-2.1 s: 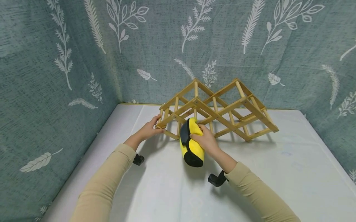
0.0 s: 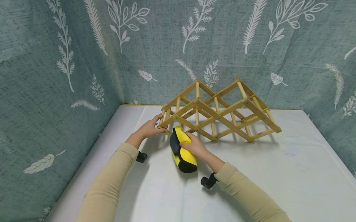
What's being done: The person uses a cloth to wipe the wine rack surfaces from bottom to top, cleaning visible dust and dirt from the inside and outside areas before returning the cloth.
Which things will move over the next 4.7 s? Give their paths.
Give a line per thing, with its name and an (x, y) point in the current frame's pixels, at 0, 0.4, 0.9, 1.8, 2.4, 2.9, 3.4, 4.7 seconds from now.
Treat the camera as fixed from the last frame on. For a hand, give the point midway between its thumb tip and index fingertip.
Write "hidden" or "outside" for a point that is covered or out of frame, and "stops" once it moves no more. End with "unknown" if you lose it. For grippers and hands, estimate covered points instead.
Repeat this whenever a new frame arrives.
yellow and black cloth: (182, 150) (216, 155) (261, 154) (274, 147) (271, 153) (266, 152) (279, 150) (236, 146)
right hand: (178, 138) (205, 143) (249, 145) (269, 137) (264, 141) (261, 141) (274, 140) (233, 135)

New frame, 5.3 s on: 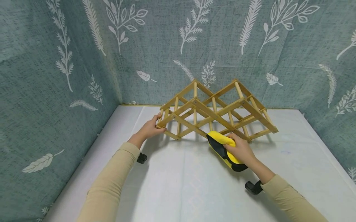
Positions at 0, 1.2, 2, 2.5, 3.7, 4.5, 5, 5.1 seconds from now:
yellow and black cloth: (226, 151) (249, 138) (244, 137) (260, 132) (193, 143) (185, 146) (198, 142) (202, 142)
right hand: (220, 141) (249, 127) (242, 127) (259, 122) (192, 133) (184, 137) (196, 133) (200, 132)

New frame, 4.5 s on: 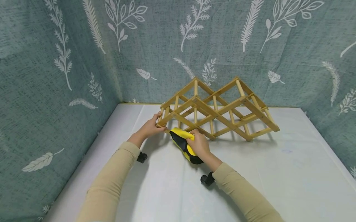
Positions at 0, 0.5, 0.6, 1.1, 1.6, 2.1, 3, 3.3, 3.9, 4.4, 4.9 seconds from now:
yellow and black cloth: (186, 145) (199, 141) (202, 141) (215, 131) (213, 135) (213, 131) (236, 119) (244, 117) (227, 125) (246, 116) (237, 120)
right hand: (184, 136) (197, 132) (200, 131) (213, 122) (211, 126) (211, 123) (237, 110) (245, 108) (227, 114) (246, 107) (239, 111)

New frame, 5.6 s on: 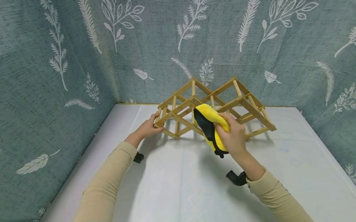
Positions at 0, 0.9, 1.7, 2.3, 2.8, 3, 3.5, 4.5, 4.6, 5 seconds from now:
yellow and black cloth: (212, 129) (194, 119) (192, 119) (184, 122) (182, 134) (183, 138) (184, 139) (224, 153) (237, 155) (279, 158)
right hand: (212, 118) (194, 109) (193, 109) (185, 112) (182, 122) (178, 127) (179, 127) (218, 141) (230, 142) (273, 146)

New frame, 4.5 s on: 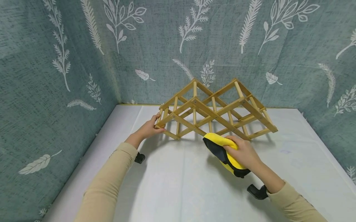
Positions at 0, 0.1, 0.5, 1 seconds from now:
yellow and black cloth: (226, 154) (238, 156) (280, 159) (294, 161)
right hand: (219, 142) (232, 143) (275, 147) (290, 151)

